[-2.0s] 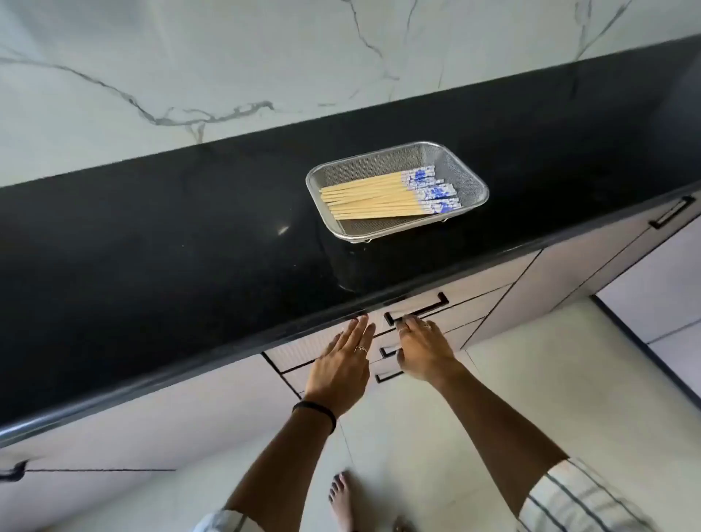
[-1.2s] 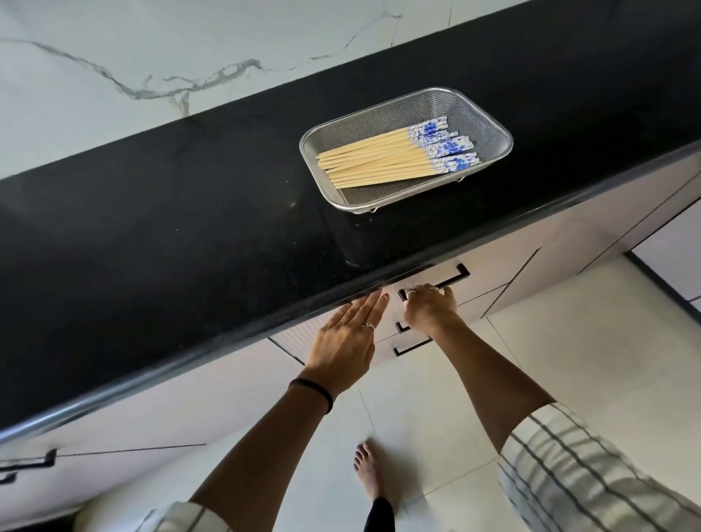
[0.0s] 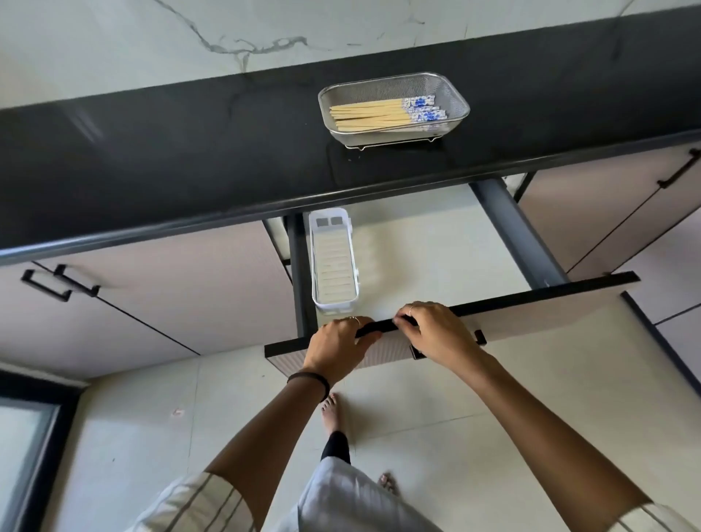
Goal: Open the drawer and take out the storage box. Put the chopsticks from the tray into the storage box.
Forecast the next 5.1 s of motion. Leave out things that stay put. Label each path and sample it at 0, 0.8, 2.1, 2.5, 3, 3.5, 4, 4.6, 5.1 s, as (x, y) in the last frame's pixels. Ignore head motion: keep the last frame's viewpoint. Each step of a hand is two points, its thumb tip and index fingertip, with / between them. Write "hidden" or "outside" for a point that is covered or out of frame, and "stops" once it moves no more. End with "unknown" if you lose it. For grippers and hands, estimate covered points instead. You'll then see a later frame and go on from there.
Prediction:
kitchen drawer with black handle: (429, 274) (456, 326) (441, 333) stops
white plastic storage box: (333, 259) (333, 259) (345, 324) stops
left hand: (377, 328)/(375, 324) (403, 443)/(396, 424) (327, 378)/(332, 384) (340, 359)/(333, 346) (279, 270)/(292, 251) (294, 171)/(300, 140) (328, 142)/(322, 104) (343, 150)/(334, 111) (336, 141)/(334, 115)
right hand: (395, 316)/(396, 317) (401, 415)/(424, 419) (383, 386)/(403, 401) (363, 362)/(377, 377) (305, 276)/(315, 285) (337, 152)/(342, 150) (384, 117)/(387, 112) (391, 134)/(392, 126) (394, 132)/(390, 125)

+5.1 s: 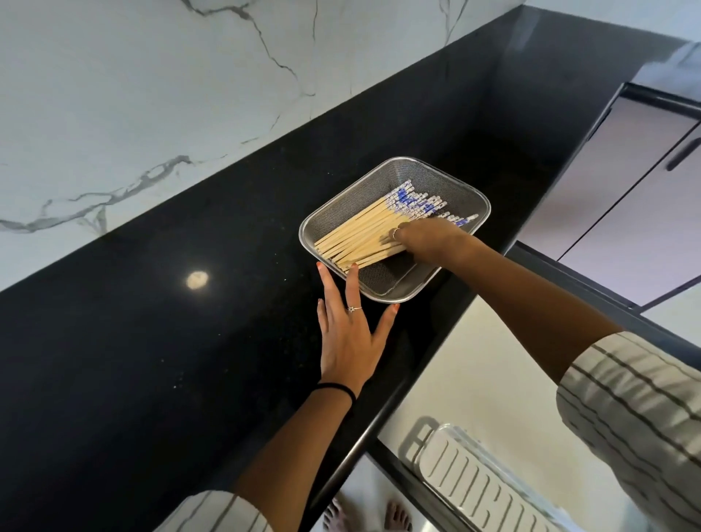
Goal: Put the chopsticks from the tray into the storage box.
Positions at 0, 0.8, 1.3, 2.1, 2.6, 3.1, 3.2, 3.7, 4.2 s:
bunch of wooden chopsticks with blue-white ends: (403, 245) (513, 257) (501, 445) (486, 509) (486, 513) (487, 525) (485, 523) (485, 523) (490, 528)
left hand: (393, 305)/(352, 266) (395, 330)/(369, 286) (391, 329)/(370, 286) stops
right hand: (415, 246)/(394, 234) (507, 273)/(491, 265) (492, 457)/(485, 454) (496, 515)/(485, 510) (497, 513)/(491, 506) (491, 507)/(486, 513) (499, 506)/(486, 504) (498, 507)/(491, 514) (491, 452)/(483, 457)

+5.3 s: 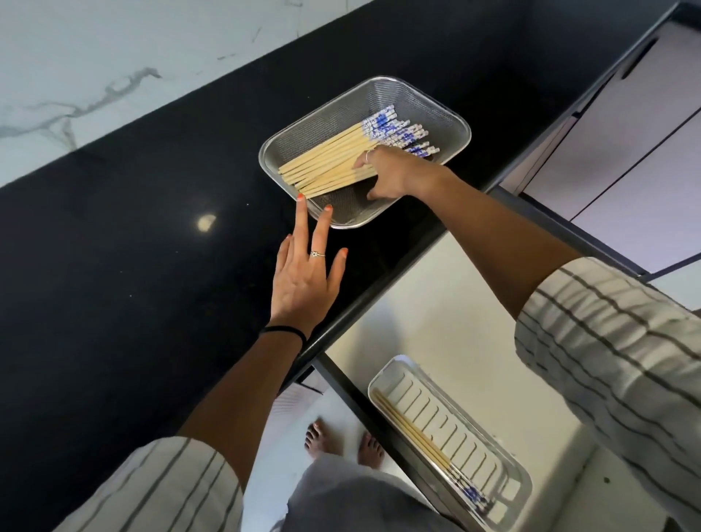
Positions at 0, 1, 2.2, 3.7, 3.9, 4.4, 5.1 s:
bunch of wooden chopsticks with blue-white ends: (370, 172) (377, 212) (468, 435) (444, 438) (442, 440) (441, 440) (443, 446)
left hand: (342, 252)/(323, 210) (345, 307)/(328, 268) (347, 308)/(313, 256) (344, 305)/(307, 253) stops
right hand: (368, 197)/(357, 164) (389, 214)/(369, 210) (454, 424)/(447, 423) (451, 442)/(434, 407) (454, 448)/(438, 425) (447, 444)/(435, 423) (457, 447)/(431, 415)

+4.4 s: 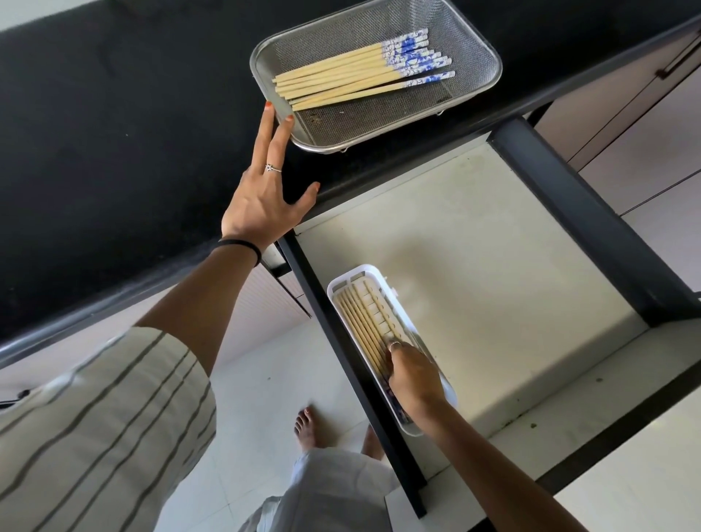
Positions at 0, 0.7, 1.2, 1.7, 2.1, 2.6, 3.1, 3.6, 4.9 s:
bunch of wooden chopsticks with blue-white ends: hidden hidden hidden hidden hidden (370, 85) (373, 95) (367, 44) (386, 338)
right hand: (391, 358)/(387, 339) (398, 360)/(383, 328) (414, 379)/(391, 343) (406, 368)/(387, 338) (386, 123)/(369, 109) (376, 107)/(358, 75) (385, 107)/(369, 81) (395, 60)/(372, 34) (398, 346)/(393, 333)

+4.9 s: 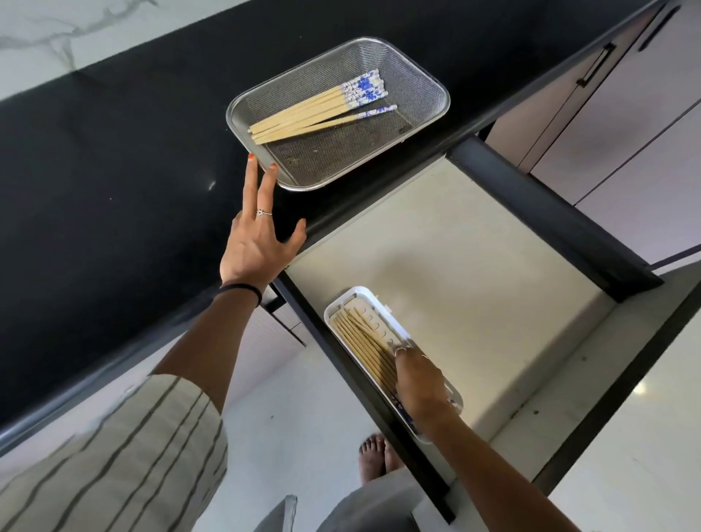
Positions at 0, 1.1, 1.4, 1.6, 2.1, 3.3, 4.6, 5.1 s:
bunch of wooden chopsticks with blue-white ends: hidden hidden hidden hidden hidden (332, 122) (329, 123) (326, 96)
left hand: (304, 223)/(273, 165) (395, 395)/(342, 339) (394, 393)/(342, 338) (393, 394)/(341, 338) (394, 395)/(342, 339) (398, 404)/(343, 340) (396, 402)/(335, 336) (396, 401)/(336, 335)
right hand: (400, 359)/(393, 347) (400, 365)/(396, 354) (397, 369)/(397, 343) (394, 387)/(396, 353) (417, 389)/(421, 366) (412, 334)/(394, 331) (348, 128)/(346, 112) (351, 101)/(340, 98)

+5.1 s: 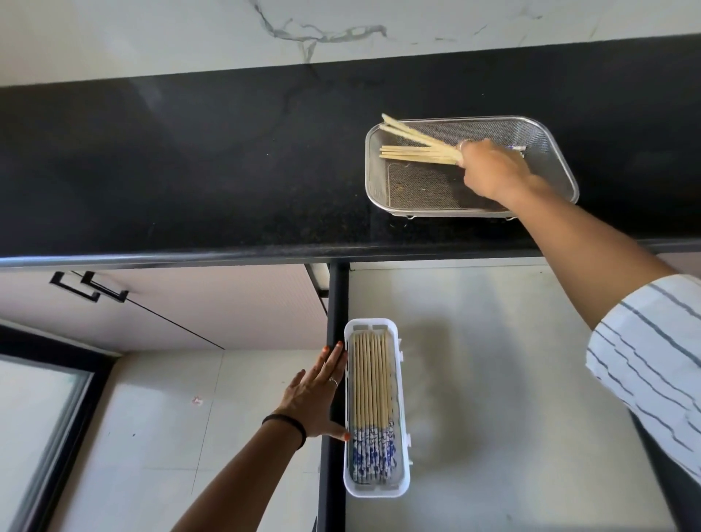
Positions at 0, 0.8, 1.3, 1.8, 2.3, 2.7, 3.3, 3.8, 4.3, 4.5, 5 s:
bunch of wooden chopsticks with blue-white ends: (452, 151) (384, 396) (382, 405) (375, 404) (376, 402) (376, 402) (377, 402) (377, 402) (377, 404) (376, 406) (378, 410)
left hand: (351, 434)/(343, 344) (351, 430)/(344, 359) (351, 435)/(343, 365) (351, 438)/(343, 366) (349, 440)/(343, 368) (349, 441)/(343, 369) (350, 442)/(343, 368) (349, 442)/(344, 369) (350, 466)/(343, 370) stops
right hand: (473, 164)/(467, 158) (380, 402)/(373, 406) (383, 417)/(382, 411) (378, 406)/(384, 373) (377, 410)/(386, 385) (381, 414)/(381, 391) (367, 434)/(378, 389) (372, 433)/(386, 390) (376, 447)/(370, 402) (371, 446)/(362, 397) (455, 235)/(433, 213)

